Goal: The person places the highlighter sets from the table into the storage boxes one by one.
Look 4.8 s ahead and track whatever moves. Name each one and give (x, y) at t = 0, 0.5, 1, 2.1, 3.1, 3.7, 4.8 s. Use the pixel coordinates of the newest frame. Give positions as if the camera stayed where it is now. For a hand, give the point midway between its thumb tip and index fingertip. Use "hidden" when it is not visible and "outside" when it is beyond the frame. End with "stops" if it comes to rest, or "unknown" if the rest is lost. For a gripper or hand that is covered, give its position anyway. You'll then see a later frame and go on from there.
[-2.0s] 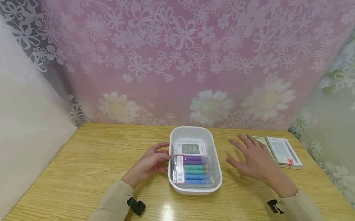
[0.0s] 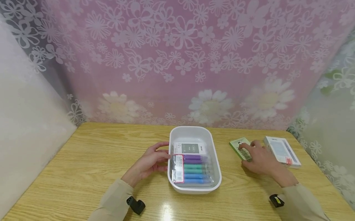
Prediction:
green box with panda picture: (246, 151) (245, 150) (244, 149) (229, 136) (202, 133) (193, 137) (190, 144)
right hand: (244, 155) (243, 154) (243, 152) (233, 142) (208, 140) (199, 143) (196, 148)

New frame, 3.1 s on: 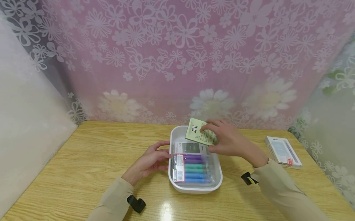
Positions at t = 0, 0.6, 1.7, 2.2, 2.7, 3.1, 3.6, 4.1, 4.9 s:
green box with panda picture: (202, 133) (194, 137) (190, 144) (190, 142) (193, 145) (193, 146) (190, 145) (188, 144) (188, 141)
right hand: (209, 139) (200, 143) (197, 148) (197, 148) (199, 151) (200, 150) (193, 149) (189, 149) (188, 146)

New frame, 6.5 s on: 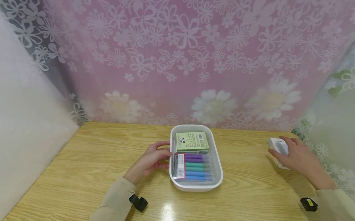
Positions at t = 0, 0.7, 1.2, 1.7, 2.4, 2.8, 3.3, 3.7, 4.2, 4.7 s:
white box with red label: (283, 152) (284, 153) (283, 154) (279, 152) (267, 145) (258, 142) (248, 142) (239, 141) (230, 141) (218, 143)
right hand: (278, 144) (281, 148) (281, 149) (275, 148) (264, 145) (257, 144) (249, 144) (240, 144) (233, 144) (221, 147)

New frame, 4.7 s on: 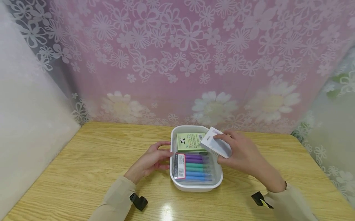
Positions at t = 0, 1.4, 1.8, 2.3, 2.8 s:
white box with red label: (218, 144) (197, 158) (194, 162) stops
right hand: (221, 147) (200, 162) (197, 166) stops

